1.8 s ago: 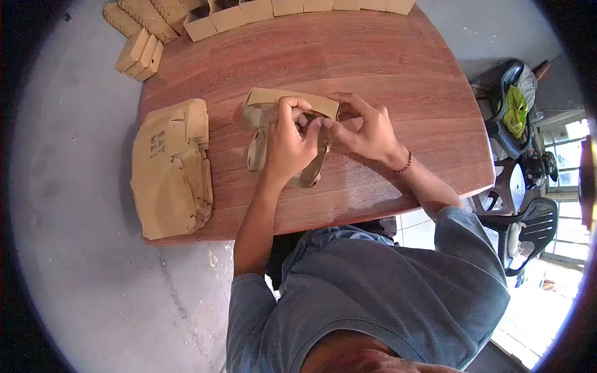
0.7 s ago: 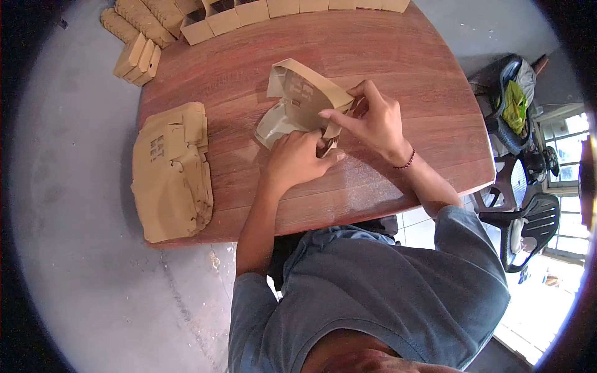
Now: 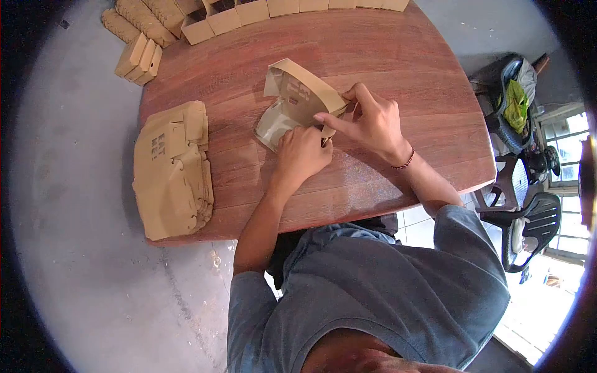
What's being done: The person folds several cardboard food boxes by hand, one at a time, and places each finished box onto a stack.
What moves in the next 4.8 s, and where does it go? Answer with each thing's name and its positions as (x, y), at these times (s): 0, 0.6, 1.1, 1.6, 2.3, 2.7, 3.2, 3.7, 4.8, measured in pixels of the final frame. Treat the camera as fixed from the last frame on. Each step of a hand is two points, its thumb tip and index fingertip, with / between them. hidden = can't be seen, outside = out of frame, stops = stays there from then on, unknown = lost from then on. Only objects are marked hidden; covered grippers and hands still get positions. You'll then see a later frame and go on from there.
folded cardboard food box: (300, 108) (299, 108) (297, 108) (291, 111) (293, 102) (292, 103) (295, 99) (301, 82) (293, 97)
left hand: (328, 145)/(319, 142) (328, 143)/(319, 140) (327, 142)/(320, 142) (318, 144)/(311, 145) (324, 138)/(307, 138) (318, 139)/(310, 136) (322, 133)/(310, 127) (236, 92)/(213, 87) (270, 96)/(248, 84)
right hand: (324, 119)/(351, 101) (319, 124)/(349, 101) (322, 123)/(349, 103) (322, 121)/(341, 98) (322, 111)/(341, 87) (323, 112)/(339, 89) (328, 103)/(345, 84) (358, 60)/(354, 69) (328, 124)/(341, 92)

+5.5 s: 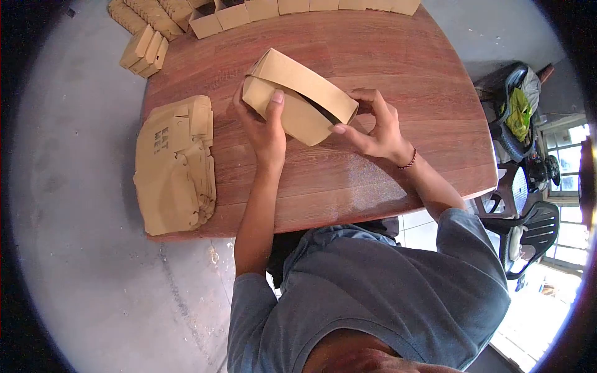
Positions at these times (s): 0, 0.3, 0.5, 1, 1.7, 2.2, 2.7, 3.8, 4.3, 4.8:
folded cardboard food box: (298, 97) (296, 97) (295, 100) (302, 96) (301, 97) (312, 109) (326, 106) (336, 121) (325, 114) (318, 109)
left hand: (276, 92)/(248, 83) (275, 93)/(245, 85) (277, 94)/(245, 88) (261, 98)/(263, 87) (261, 95)/(271, 83) (281, 96)/(276, 78) (316, 103)/(297, 82) (300, 95)/(315, 94) (276, 93)/(297, 92) (273, 92)/(288, 97)
right hand: (335, 128)/(349, 94) (330, 134)/(345, 98) (326, 140)/(341, 102) (319, 138)/(339, 101) (323, 140)/(322, 105) (329, 120)/(333, 89) (333, 123)/(333, 95) (387, 75)/(340, 91) (358, 83)/(333, 86) (345, 84)/(342, 77)

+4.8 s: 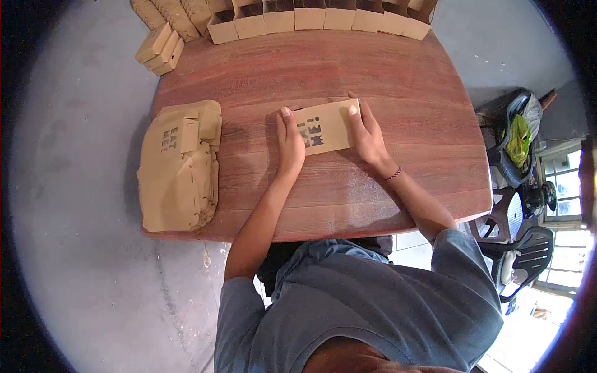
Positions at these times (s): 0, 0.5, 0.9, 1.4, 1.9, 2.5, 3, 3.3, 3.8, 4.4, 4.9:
folded cardboard food box: (325, 127) (326, 126) (309, 126) (195, 42) (149, 32) (142, 39) (143, 38) (144, 40) (145, 42) (146, 42) (146, 36)
left hand: (284, 106)/(297, 112) (286, 103)/(300, 109) (270, 87)/(291, 99) (244, 82)/(260, 89) (253, 84)/(253, 103) (252, 85)/(254, 100) (250, 84)/(254, 98) (250, 83)/(254, 98) (253, 86)/(253, 97) (255, 89)/(255, 96) (246, 79)/(260, 93)
right hand: (352, 105)/(349, 97) (356, 102)/(338, 110) (340, 121)/(332, 116) (200, 39)/(202, 45) (145, 31)/(153, 35) (136, 40)/(152, 42) (140, 37)/(156, 18) (137, 50)/(129, 38) (141, 50)/(131, 45) (144, 50)/(133, 45) (131, 59)/(118, 47)

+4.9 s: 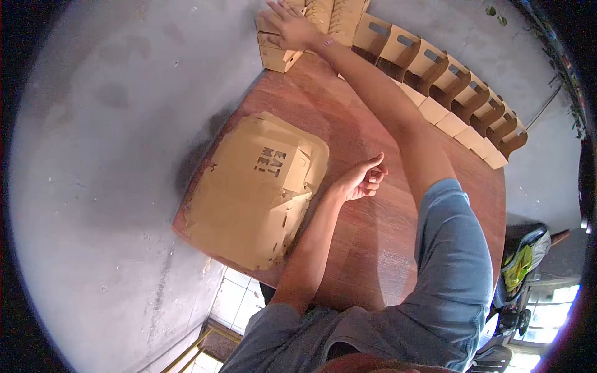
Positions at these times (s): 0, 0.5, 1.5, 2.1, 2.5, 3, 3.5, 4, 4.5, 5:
flat cardboard box blank: (254, 189) (254, 189) (239, 155) (472, 114) (422, 195) (415, 200) (419, 203) stops
left hand: (380, 152)/(384, 174) (381, 153)/(383, 173) (379, 155)/(384, 174) (378, 156)/(381, 173) (378, 156)/(384, 163) (387, 206)/(388, 195) (396, 210)/(391, 202) (395, 202)/(387, 186) (400, 199)/(387, 178) (397, 192)/(379, 170)
right hand: (262, 34)/(258, 9) (290, 237)/(268, 208) (292, 195)/(288, 181) (537, 155)/(543, 148) (422, 246)/(422, 235) (420, 251)/(421, 237) (383, 272)/(385, 247) (249, 249)/(243, 221) (257, 253)/(256, 234) (255, 259)/(251, 243)

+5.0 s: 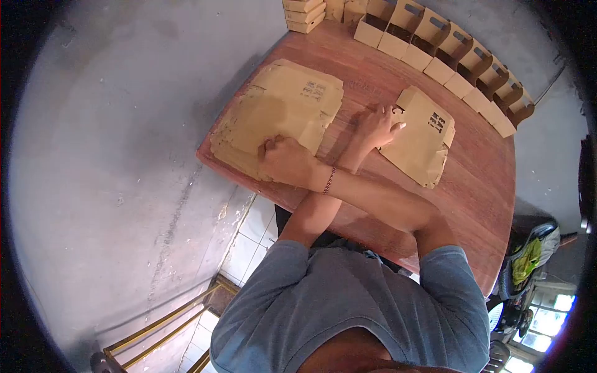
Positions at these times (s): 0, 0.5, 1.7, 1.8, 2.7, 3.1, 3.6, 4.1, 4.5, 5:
flat cardboard box blank: (278, 117) (278, 114) (300, 63) (279, 93) (423, 35) (438, 114) (426, 134) stops
flat cardboard box blank: hidden hidden (261, 126) (261, 126) (291, 117) (299, 116) (301, 114) (305, 114) stops
left hand: (402, 124)/(386, 106) (402, 123)/(387, 108) (334, 99)/(334, 94) (268, 96)/(277, 91) (250, 134)/(250, 131) (255, 132)/(250, 130) (249, 139)/(251, 134) (255, 139)/(251, 130) stops
right hand: (272, 164)/(270, 149) (268, 161)/(271, 155) (323, 52)/(324, 45) (298, 94)/(295, 85) (481, 39)/(483, 38) (435, 153)/(434, 138) (407, 169)/(407, 158) (410, 170)/(413, 155) (403, 166)/(402, 136) (404, 162)/(404, 142)

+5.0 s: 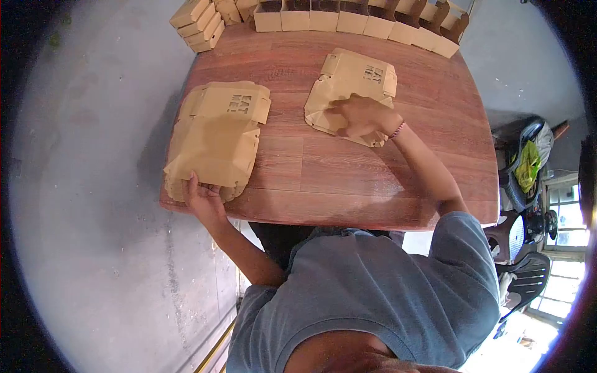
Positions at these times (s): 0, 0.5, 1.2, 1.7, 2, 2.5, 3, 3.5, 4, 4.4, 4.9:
flat cardboard box blank: (218, 135) (217, 133) (412, 15) (350, 96) (353, 93) (357, 94) (355, 96) (353, 97) (353, 97) (353, 97) hidden
flat cardboard box blank: hidden hidden (212, 137) (212, 137) (212, 137) (212, 137) (211, 137) (206, 131) (198, 48) outside (356, 97)
left hand: (190, 173)/(188, 166) (201, 168)/(199, 159) (227, 188)/(203, 164) (220, 183)/(201, 160) (219, 184)/(202, 160) (218, 187)/(204, 156) (209, 178)/(201, 157) (197, 174)/(200, 160) (245, 180)/(217, 155) (248, 181)/(221, 153) (309, 95)/(292, 89)
right hand: (342, 130)/(335, 110) (241, 176)/(225, 147) (416, 19)/outside (357, 142)/(349, 120) (361, 131)/(355, 109) (363, 135)/(360, 119) (355, 142)/(359, 119) (240, 168)/(221, 138) (229, 41)/(232, 47) outside (367, 145)/(361, 117)

